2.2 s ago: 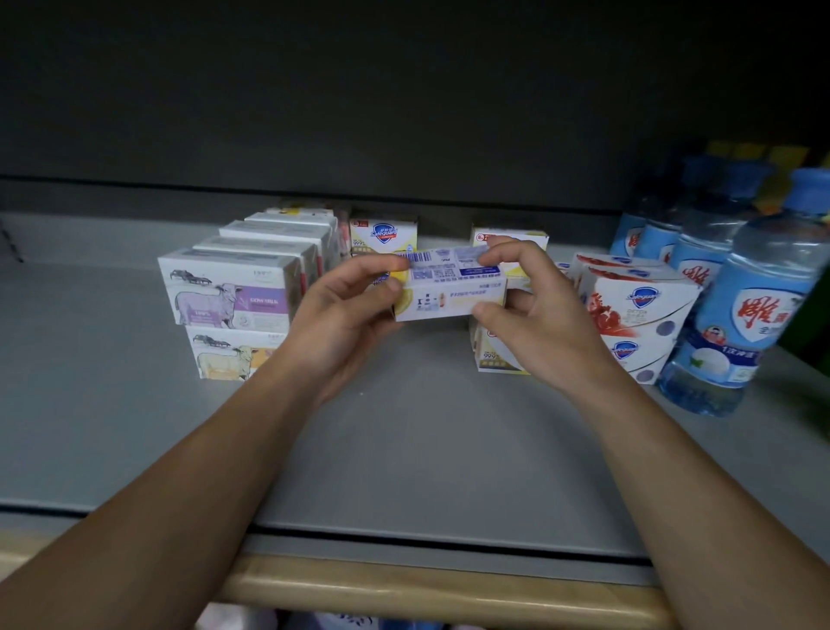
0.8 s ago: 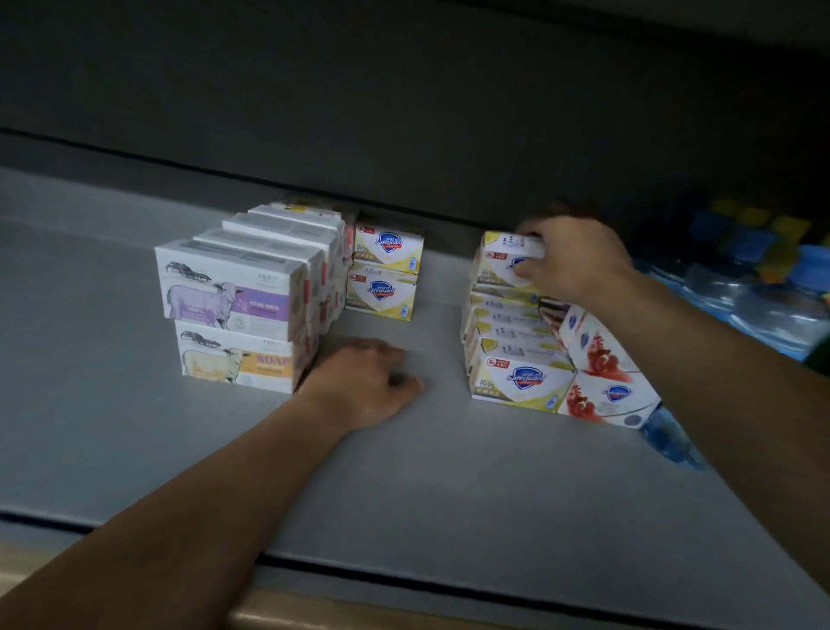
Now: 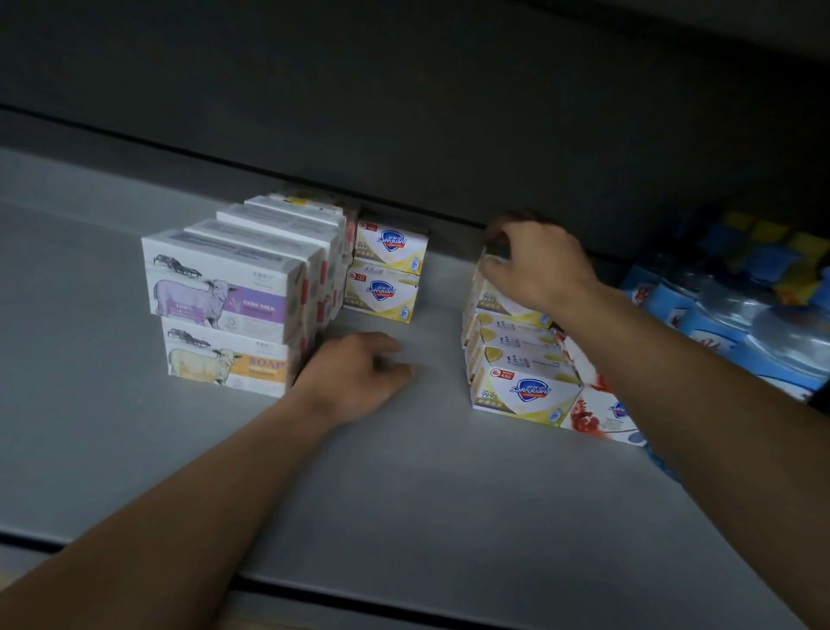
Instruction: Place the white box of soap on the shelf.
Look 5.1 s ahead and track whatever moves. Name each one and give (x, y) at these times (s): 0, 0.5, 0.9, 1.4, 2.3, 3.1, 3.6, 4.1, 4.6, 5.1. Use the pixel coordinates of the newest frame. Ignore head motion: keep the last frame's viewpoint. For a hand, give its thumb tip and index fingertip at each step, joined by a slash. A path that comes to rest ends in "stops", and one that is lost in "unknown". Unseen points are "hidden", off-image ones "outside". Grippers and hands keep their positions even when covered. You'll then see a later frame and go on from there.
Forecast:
white and yellow Safeguard soap box: (390, 244) (390, 244) (412, 233) (448, 321) (476, 338) (470, 333) (479, 322) (485, 346) (533, 288) (530, 309)
left hand: (409, 367)/(399, 345) (403, 339)/(391, 330) (406, 325)/(383, 300) (424, 322)/(426, 308) (423, 299)/(437, 317) (417, 319)/(426, 314) (431, 347)/(433, 288) (432, 345)/(435, 292) (427, 378)/(420, 346) (430, 400)/(420, 356)
right hand: (484, 263)/(487, 240) (401, 250)/(414, 215) (438, 234)/(430, 196) (462, 368)/(476, 274) (513, 340)/(505, 299) (494, 342)/(511, 319) (497, 330)/(512, 294) (478, 349)/(490, 290) (530, 288)/(539, 250) (530, 299)/(531, 266)

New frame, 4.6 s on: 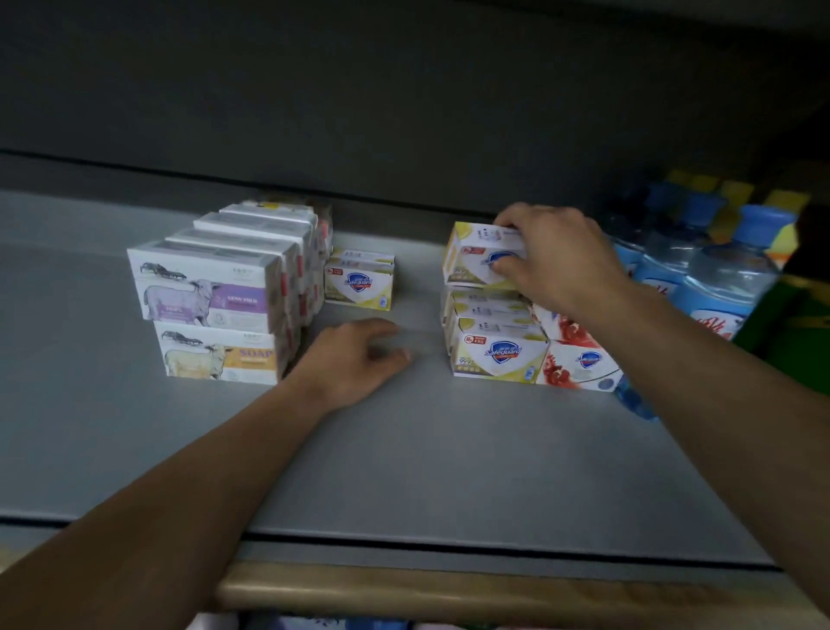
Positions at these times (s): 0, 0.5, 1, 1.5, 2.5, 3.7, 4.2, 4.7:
white and yellow Safeguard soap box: (490, 256) (494, 278) (492, 277) (513, 269) stops
white and yellow Safeguard soap box: (359, 283) (359, 283) (359, 283) (355, 277) (407, 278) (438, 302) (421, 305) (427, 295)
left hand: (408, 352)/(399, 326) (414, 373)/(402, 336) (414, 375)/(402, 337) (382, 343)/(384, 331) (386, 297)/(385, 268) (388, 275)/(399, 305) (365, 268)/(395, 294) (383, 295)/(390, 276)
right hand: (492, 259)/(496, 223) (496, 270)/(494, 241) (489, 273)/(486, 238) (379, 275)/(379, 253) (438, 288)/(434, 245) (470, 274)/(459, 301) (452, 317)/(463, 254) (452, 318)/(445, 267)

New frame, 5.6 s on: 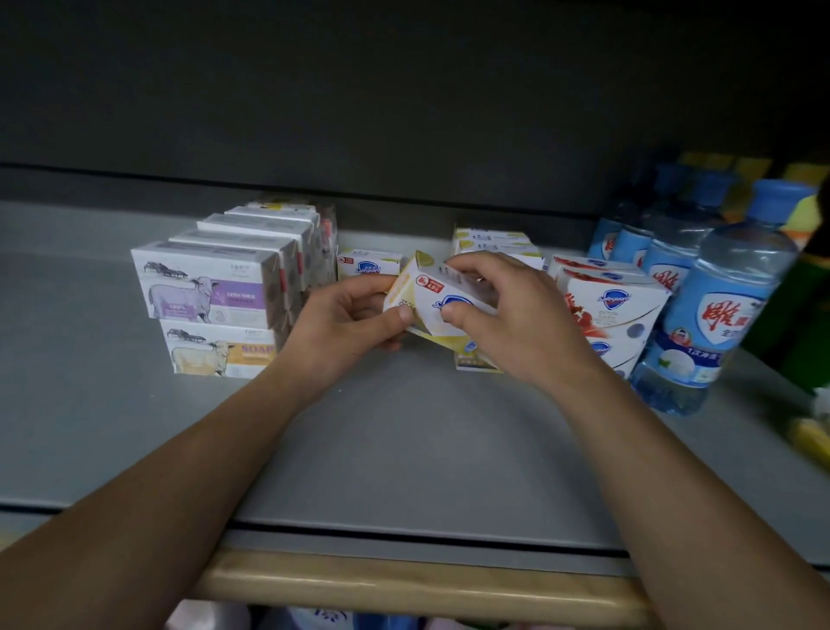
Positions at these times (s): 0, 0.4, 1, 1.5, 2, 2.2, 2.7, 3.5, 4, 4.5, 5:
white and yellow Safeguard soap box: (438, 304) (502, 261) (500, 279) (499, 278) (498, 278) (499, 278) (515, 276) stops
white and yellow Safeguard soap box: (368, 266) (368, 266) (368, 266) (368, 266) (368, 266) (368, 266) (359, 268) (375, 253) (398, 294) (415, 318) (423, 298)
left hand: (412, 313)/(423, 289) (405, 351)/(395, 326) (412, 370)/(396, 333) (410, 371)/(395, 333) (409, 372)/(396, 334) (407, 371)/(395, 334) (374, 342)/(378, 326) (359, 288)/(354, 270) (362, 276)/(378, 300) (369, 272)/(371, 321) (380, 293)/(388, 268)
right hand: (442, 304)/(443, 262) (502, 264)/(502, 223) (497, 276)/(493, 239) (479, 286)/(483, 233) (477, 290)/(488, 238) (476, 293)/(486, 240) (364, 256)/(372, 233) (400, 263)/(399, 218) (421, 341)/(425, 257) (474, 281)/(444, 331) (457, 299)/(464, 265)

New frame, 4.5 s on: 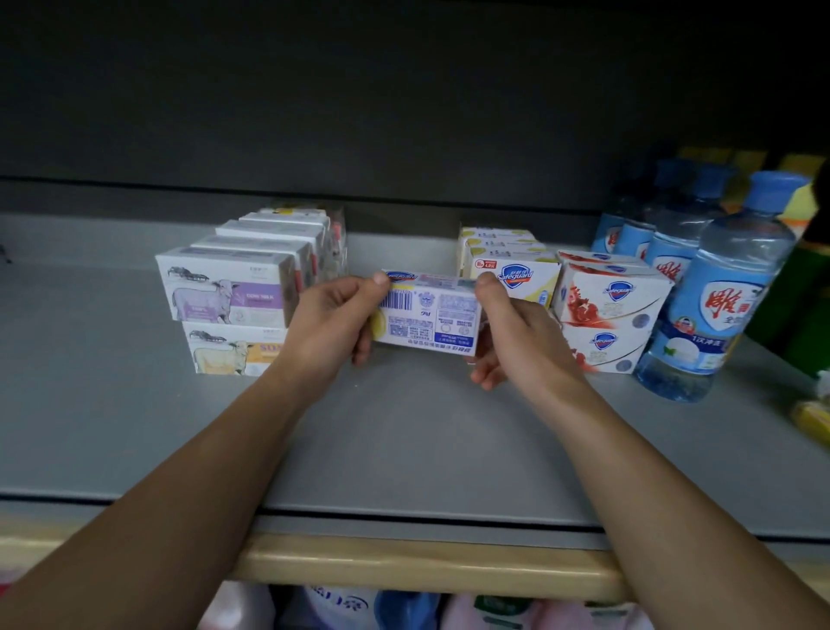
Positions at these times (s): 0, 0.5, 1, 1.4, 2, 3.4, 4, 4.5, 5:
white and yellow Safeguard soap box: (429, 313) (436, 295) (439, 295) (429, 288) (441, 328) (524, 291) stops
left hand: (382, 271)/(385, 318) (393, 292)/(399, 267) (393, 298)/(401, 270) (378, 289)/(393, 257) (422, 332)/(420, 299) (506, 289)/(490, 255) (436, 371)/(425, 315) (211, 436)/(189, 437) (204, 440)/(195, 428)
right hand: (484, 277)/(455, 326) (466, 295)/(472, 262) (465, 302)/(473, 268) (454, 328)/(455, 261) (484, 319)/(489, 300) (554, 409)/(558, 378) (557, 412)/(561, 383) (350, 352)/(357, 308) (269, 320)/(265, 250)

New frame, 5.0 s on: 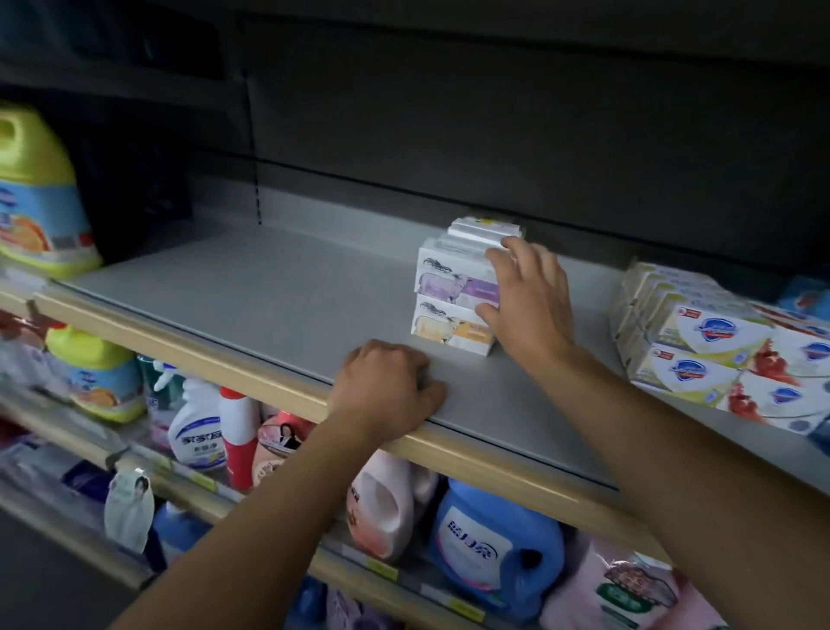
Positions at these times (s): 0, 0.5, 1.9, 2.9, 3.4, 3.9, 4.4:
white and purple goat soap box: (458, 277) (510, 351) (579, 393) (578, 384) (587, 378) (574, 315) (585, 297)
left hand: (438, 382)/(420, 373) (467, 376)/(447, 315) (554, 359)/(553, 362) (557, 374)/(547, 342) (567, 380)/(583, 340) (566, 315)/(572, 287) (579, 296)/(583, 272)
right hand: (483, 307)/(494, 254) (537, 378)/(537, 324) (616, 391)/(622, 364) (609, 400)/(617, 370) (691, 341)/(706, 314) (684, 329)/(696, 301) (682, 326)/(693, 299)

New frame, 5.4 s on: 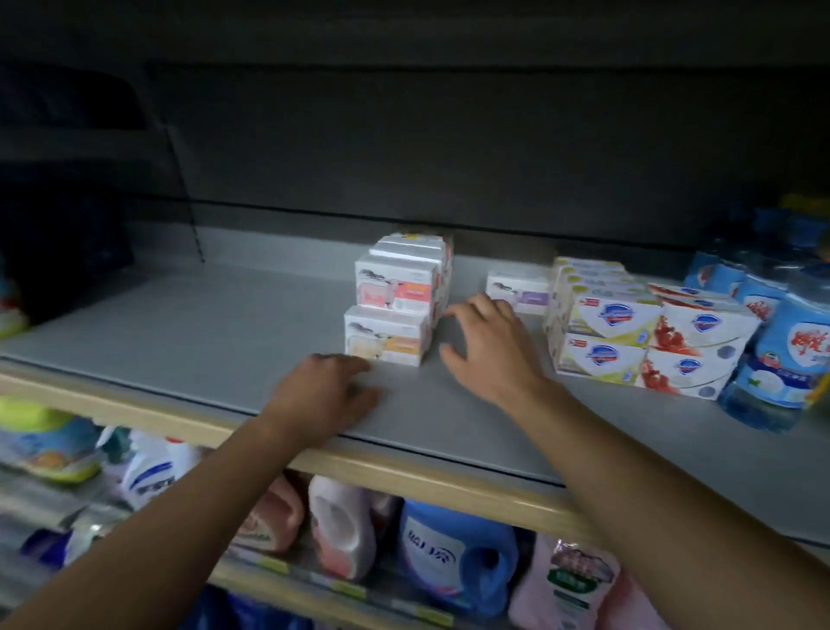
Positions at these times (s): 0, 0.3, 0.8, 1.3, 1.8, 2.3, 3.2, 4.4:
white and orange goat soap box: (385, 336) (380, 337) (352, 368) (341, 356) (356, 349) (343, 358) (397, 358) (503, 313)
left hand: (378, 389)/(371, 367) (354, 390)/(342, 388) (334, 368)/(321, 329) (297, 333)/(310, 362) (299, 331)/(318, 359) (295, 330)/(313, 345) (349, 355)/(355, 358) (392, 388)/(377, 368)
right hand: (446, 342)/(450, 313) (399, 355)/(404, 314) (388, 358)/(379, 344) (362, 361)/(361, 359) (388, 335)/(381, 349) (377, 386)/(365, 322) (408, 379)/(403, 331) (470, 334)/(501, 292)

